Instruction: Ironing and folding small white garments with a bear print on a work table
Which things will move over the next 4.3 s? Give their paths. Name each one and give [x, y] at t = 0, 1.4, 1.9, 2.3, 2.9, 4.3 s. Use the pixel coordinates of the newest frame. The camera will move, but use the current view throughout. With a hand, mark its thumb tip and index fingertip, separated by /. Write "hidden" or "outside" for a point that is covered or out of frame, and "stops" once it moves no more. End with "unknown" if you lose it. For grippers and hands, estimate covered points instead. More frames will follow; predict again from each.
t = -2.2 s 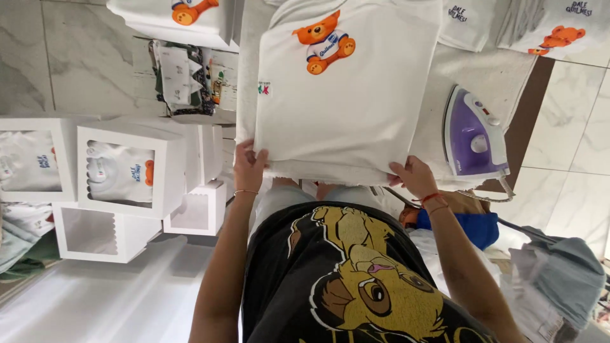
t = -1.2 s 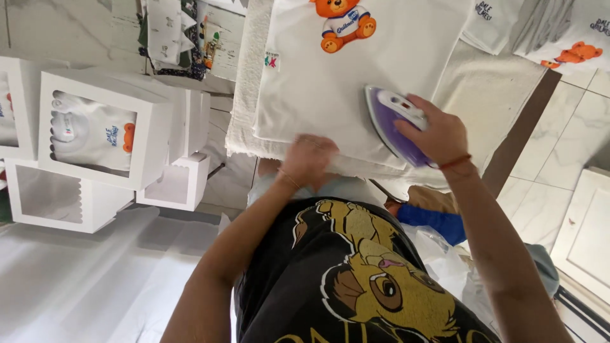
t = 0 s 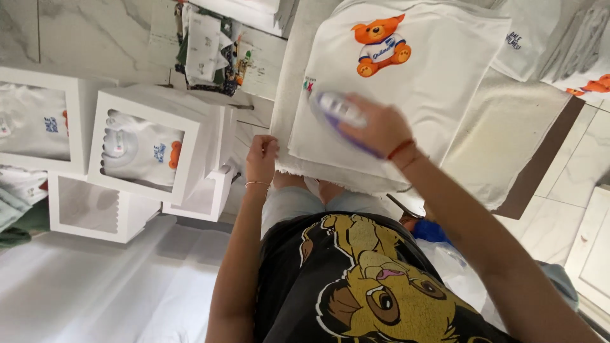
purple and white iron: [343, 118] [510, 160] stops
white bear-print cloth: [396, 91] [606, 42] [411, 140] [414, 111] [428, 98] [405, 17]
left hand: [274, 143]/[275, 141] [415, 12]/outside [311, 185]/[322, 187] [328, 91]/[314, 87] [387, 101]/[401, 80] [339, 87]/[336, 72]
right hand: [340, 126]/[345, 98] outside [457, 201]/[451, 193] [472, 129]/[467, 135] [410, 107]/[423, 84] [433, 91]/[442, 68]

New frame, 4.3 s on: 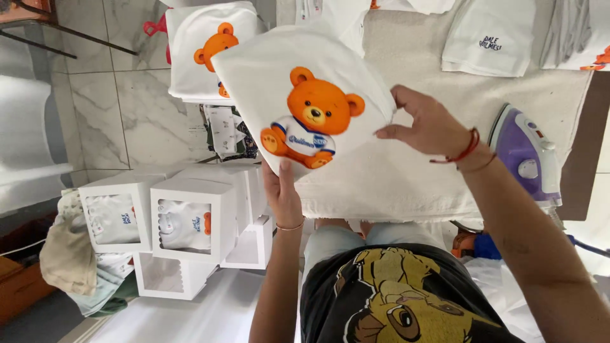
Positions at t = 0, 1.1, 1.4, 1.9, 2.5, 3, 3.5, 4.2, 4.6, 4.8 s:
purple and white iron: [525, 157] [525, 157] [525, 157] [523, 159] [319, 165] [406, 166] [461, 174] [460, 169] [464, 166] [464, 166]
white bear-print cloth: [305, 100] [344, 169] [346, 169] [348, 172] [329, 184] [340, 172] [325, 168] [214, 44] [224, 46] [224, 46]
left hand: [283, 158]/[282, 145] [336, 175]/[322, 153] [331, 175]/[312, 154] [382, 173]/[378, 144] [276, 206]/[274, 204] [320, 189]/[307, 185] [308, 171]/[308, 157] [214, 84]/[202, 89] [351, 165]/[336, 142] [407, 225]/[413, 203]
right hand: [375, 134]/[380, 111] [335, 168]/[331, 145] [379, 151]/[381, 131] [529, 162]/[555, 153] [304, 186]/[300, 162] [391, 172]/[404, 147] [456, 172]/[474, 156] [463, 163]/[483, 150] [438, 226]/[440, 218] [416, 279]/[423, 276]

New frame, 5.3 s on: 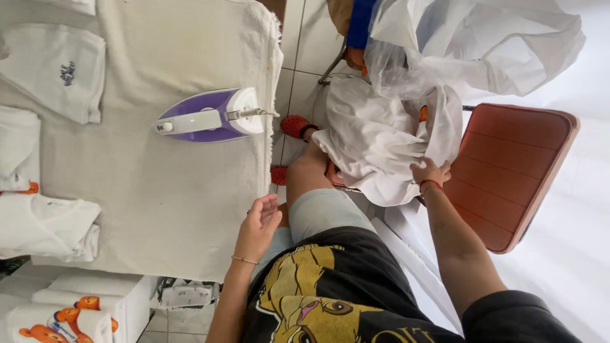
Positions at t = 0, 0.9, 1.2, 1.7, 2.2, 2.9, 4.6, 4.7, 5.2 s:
white bear-print cloth: [410, 143] [459, 223] outside outside outside outside outside outside outside
left hand: [281, 212]/[274, 197] [380, 213]/[385, 185] [381, 280]/[394, 171] outside outside outside outside outside outside
right hand: [409, 163]/[419, 158] [553, 230]/[555, 225] outside [272, 331]/[227, 288] [116, 208]/[122, 196] outside outside outside outside

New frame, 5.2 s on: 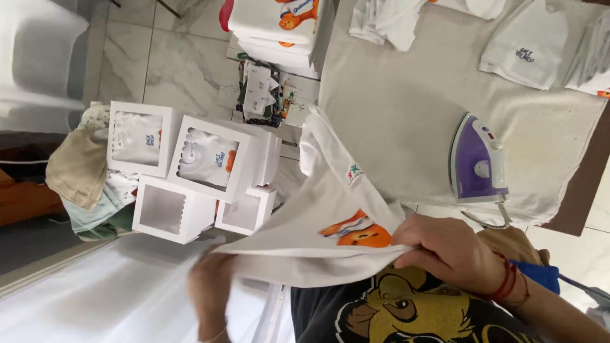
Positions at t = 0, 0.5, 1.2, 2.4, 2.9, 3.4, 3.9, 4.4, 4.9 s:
purple and white iron: [478, 160] [478, 160] [478, 160] [476, 160] [533, 166] [541, 166] stops
white bear-print cloth: [319, 224] [269, 276] [312, 210] [386, 115] [384, 117] [385, 117] [390, 118] [406, 132] [400, 129]
left hand: [230, 261]/[235, 254] [137, 335]/[166, 316] [200, 252]/[233, 253] [300, 156]/[296, 149] [301, 166]/[296, 162] [302, 165]/[295, 164] [297, 164]/[294, 165] [302, 174]/[300, 173] [316, 180]/[318, 174]
right hand: [397, 256]/[395, 245] [368, 249]/[357, 250] [408, 222]/[406, 220] [500, 164]/[516, 153] [546, 169]/[568, 150] [425, 188]/[431, 187] [430, 193]/[437, 197] [488, 201]/[497, 197] [462, 200]/[470, 201]

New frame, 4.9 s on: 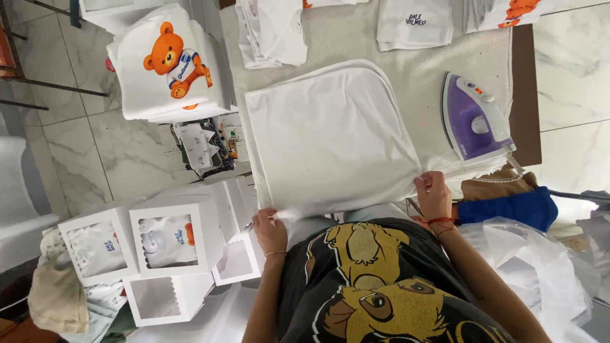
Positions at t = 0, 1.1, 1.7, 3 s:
white bear-print cloth: [332, 138] [348, 128] [343, 130] [314, 124]
left hand: [276, 217]/[275, 212] [356, 62]/[355, 60] [374, 60]/[366, 54] [269, 97]/[274, 92]
right hand: [416, 179]/[423, 177] [415, 192]/[416, 193] [417, 187]/[423, 192] [401, 80]/[390, 69]

